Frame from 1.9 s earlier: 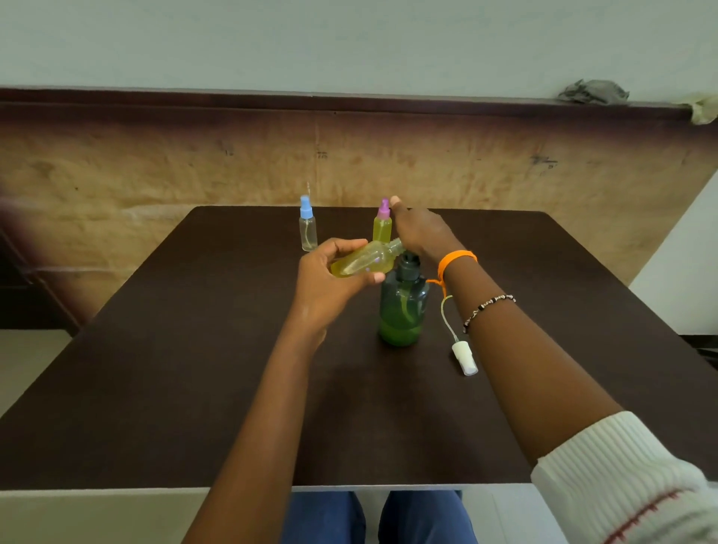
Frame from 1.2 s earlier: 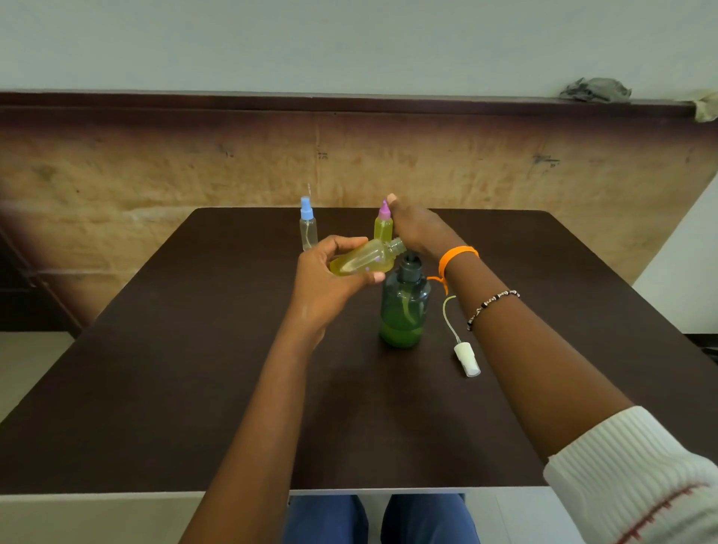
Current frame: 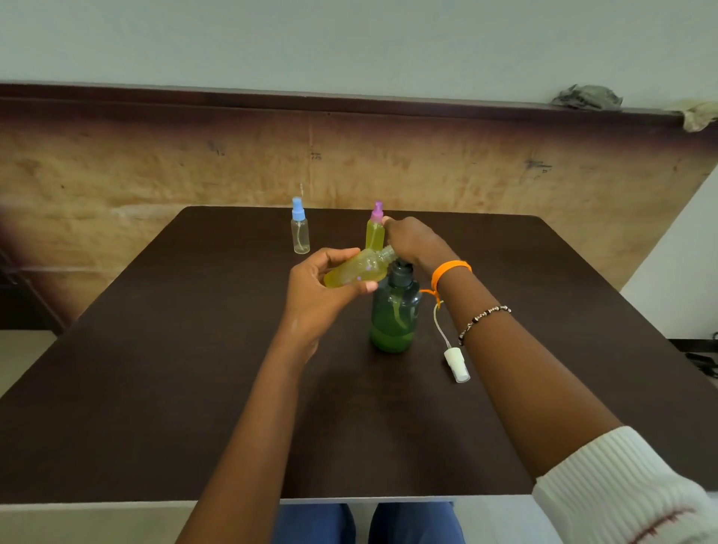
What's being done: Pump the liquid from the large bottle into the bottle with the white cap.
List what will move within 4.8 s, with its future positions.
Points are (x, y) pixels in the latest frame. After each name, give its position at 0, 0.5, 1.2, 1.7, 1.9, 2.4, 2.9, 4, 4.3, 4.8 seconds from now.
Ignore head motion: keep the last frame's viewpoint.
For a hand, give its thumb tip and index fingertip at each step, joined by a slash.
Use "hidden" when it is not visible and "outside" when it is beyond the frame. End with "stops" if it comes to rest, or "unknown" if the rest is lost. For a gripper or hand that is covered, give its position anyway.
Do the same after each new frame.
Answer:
right hand: (384, 217)/(386, 243) (381, 215)/(385, 241) (387, 215)/(385, 239) (385, 223)/(387, 241) (388, 217)/(390, 240) (388, 222)/(389, 244) (394, 232)/(392, 252) (393, 235)/(390, 243) (396, 233)/(393, 245) (389, 220)/(387, 252)

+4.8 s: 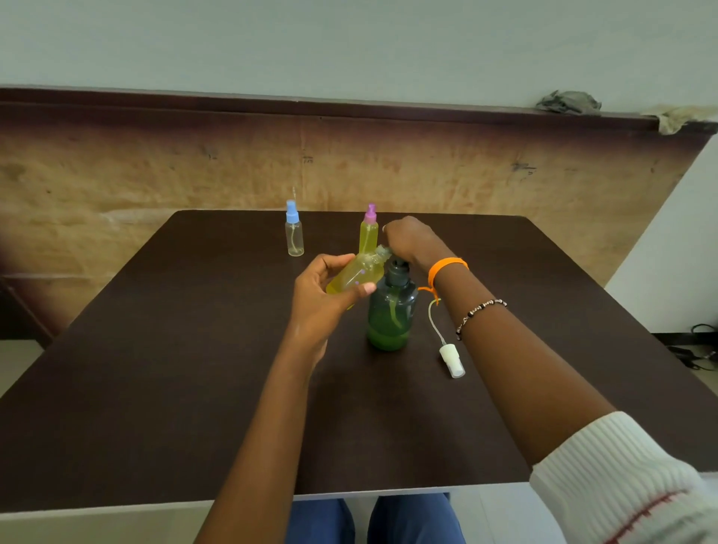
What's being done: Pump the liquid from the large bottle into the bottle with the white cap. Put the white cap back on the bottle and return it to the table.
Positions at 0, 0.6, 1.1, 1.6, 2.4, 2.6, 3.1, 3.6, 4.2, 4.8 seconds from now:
small wide bottle of yellow liquid: (358, 273) (360, 278) (360, 281) (363, 282) (361, 284) (361, 291) (360, 321) (359, 336) stops
white spray cap with tube: (451, 359) (451, 359) (451, 359) (451, 359) (451, 359) (451, 359) (451, 359) (446, 347) (430, 366) (427, 355)
left hand: (373, 284)/(357, 260) (374, 290)/(356, 270) (375, 290)/(357, 271) (375, 290)/(360, 271) (371, 290)/(359, 269) (370, 296)/(355, 275) (371, 329)/(354, 293) (371, 344)/(357, 310) (371, 351)/(357, 317) (372, 350)/(357, 316)
right hand: (383, 221)/(382, 252) (386, 225)/(383, 252) (395, 222)/(398, 237) (396, 222)/(397, 243) (386, 221)/(389, 242) (404, 196)/(395, 227) (442, 319)/(447, 325) (442, 338)/(450, 331) (430, 345)/(430, 347) (409, 345)/(414, 336)

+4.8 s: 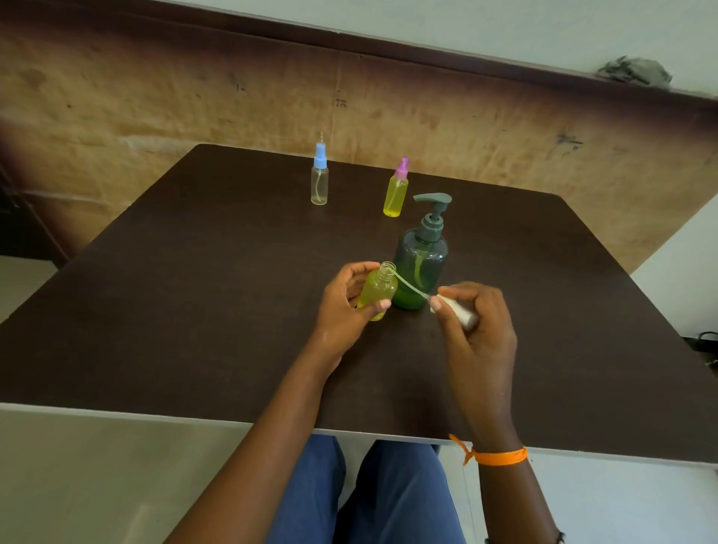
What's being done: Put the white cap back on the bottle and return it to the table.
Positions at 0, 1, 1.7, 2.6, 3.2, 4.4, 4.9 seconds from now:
small wide bottle of yellow liquid: (378, 290) (379, 297) (397, 325) (398, 326) (403, 325) (405, 333) (404, 334)
white spray cap with tube: (454, 311) (398, 266) (412, 290) (413, 294) (416, 295) stops
left hand: (391, 304)/(380, 269) (392, 313)/(383, 276) (400, 340)/(403, 299) (403, 341)/(405, 297) (400, 337)/(406, 286) (411, 337)/(414, 305) (407, 336)/(415, 303)
right hand: (434, 300)/(442, 292) (395, 276)/(397, 244) (404, 305)/(400, 282) (396, 308)/(407, 279) (404, 304)/(415, 287) (402, 307)/(399, 285) (402, 306)/(415, 297)

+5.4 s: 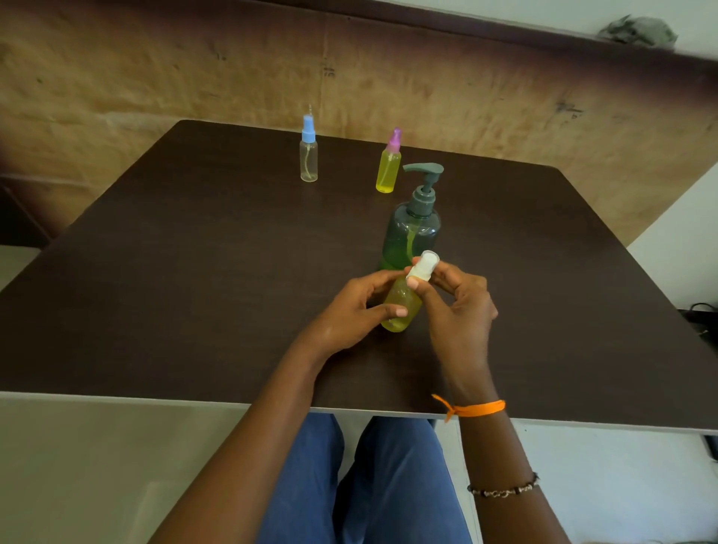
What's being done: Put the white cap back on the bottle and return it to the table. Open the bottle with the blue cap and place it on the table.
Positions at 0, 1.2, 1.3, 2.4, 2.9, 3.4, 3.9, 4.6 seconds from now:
small wide bottle of yellow liquid: (404, 302) (330, 198) (333, 190) (344, 166) stops
white spray cap with tube: (424, 267) (330, 163) (333, 156) (346, 135) stops
small slim clear bottle: (309, 162) (309, 162) (309, 162) (309, 162) (304, 155) (320, 214) (331, 257) (333, 253)
blue spray cap with tube: (309, 129) (309, 129) (309, 129) (309, 129) (303, 128) (319, 181) (328, 216) (349, 231)
left hand: (402, 309)/(410, 269) (330, 195)/(322, 170) (317, 185)/(307, 162) (275, 173)/(276, 156) (262, 169)/(266, 156) (326, 206)/(325, 189) (344, 246)/(335, 227) (351, 262)/(351, 235)
right hand: (410, 276)/(420, 251) (329, 202)/(333, 191) (327, 200)/(338, 182) (294, 176)/(322, 146) (298, 164)/(308, 151) (316, 218)/(317, 203) (345, 267)/(346, 231) (344, 241)/(349, 217)

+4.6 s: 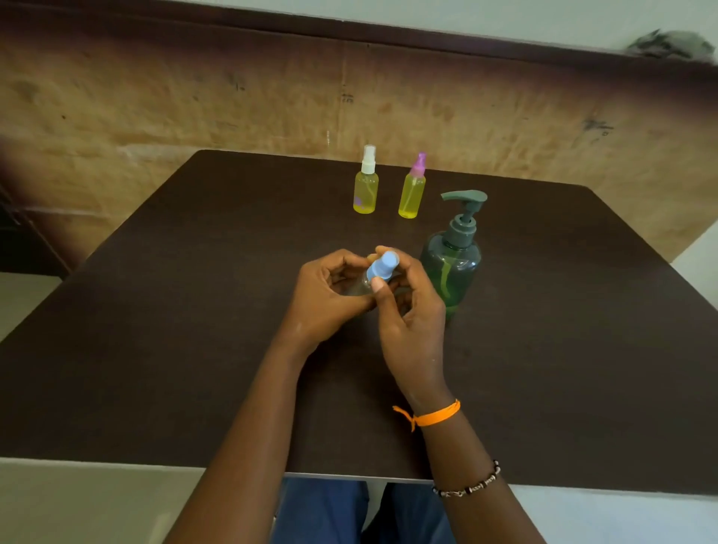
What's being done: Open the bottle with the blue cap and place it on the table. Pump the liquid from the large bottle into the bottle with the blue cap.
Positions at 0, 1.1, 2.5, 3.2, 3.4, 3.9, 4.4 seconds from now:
small slim clear bottle: (361, 288) (357, 281) (380, 285) (383, 287) (380, 286) (413, 221) (417, 216)
blue spray cap with tube: (383, 267) (383, 266) (588, 313) (472, 317) stops
left hand: (381, 298)/(381, 269) (378, 292)/(379, 257) (393, 289)/(393, 256) (396, 292)/(394, 259) (395, 285)/(393, 255) (428, 228)/(422, 199) (437, 224)/(423, 200)
right hand: (375, 276)/(381, 249) (382, 282)/(403, 232) (564, 305)/(597, 304) (488, 292)/(484, 313) (500, 285)/(494, 305) (467, 126)/(453, 158) (438, 171)/(427, 203)

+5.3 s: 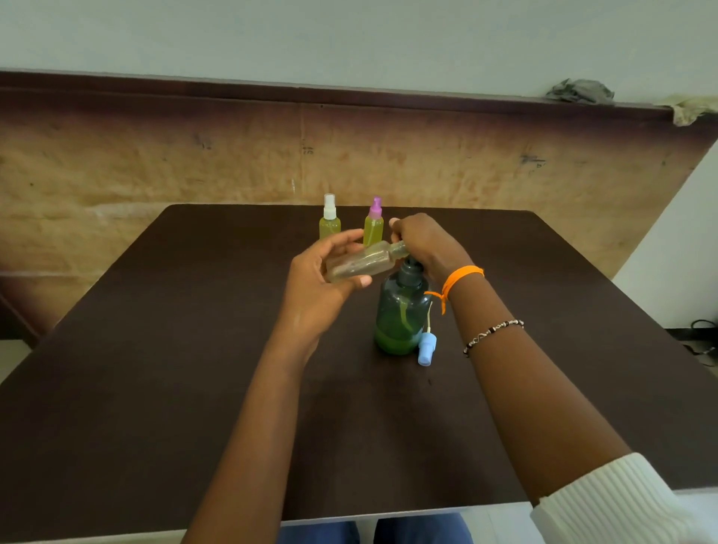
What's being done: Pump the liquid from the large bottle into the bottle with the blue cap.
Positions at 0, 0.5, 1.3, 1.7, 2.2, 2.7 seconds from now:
right hand: (389, 217)/(393, 241) (398, 229)/(394, 242) stops

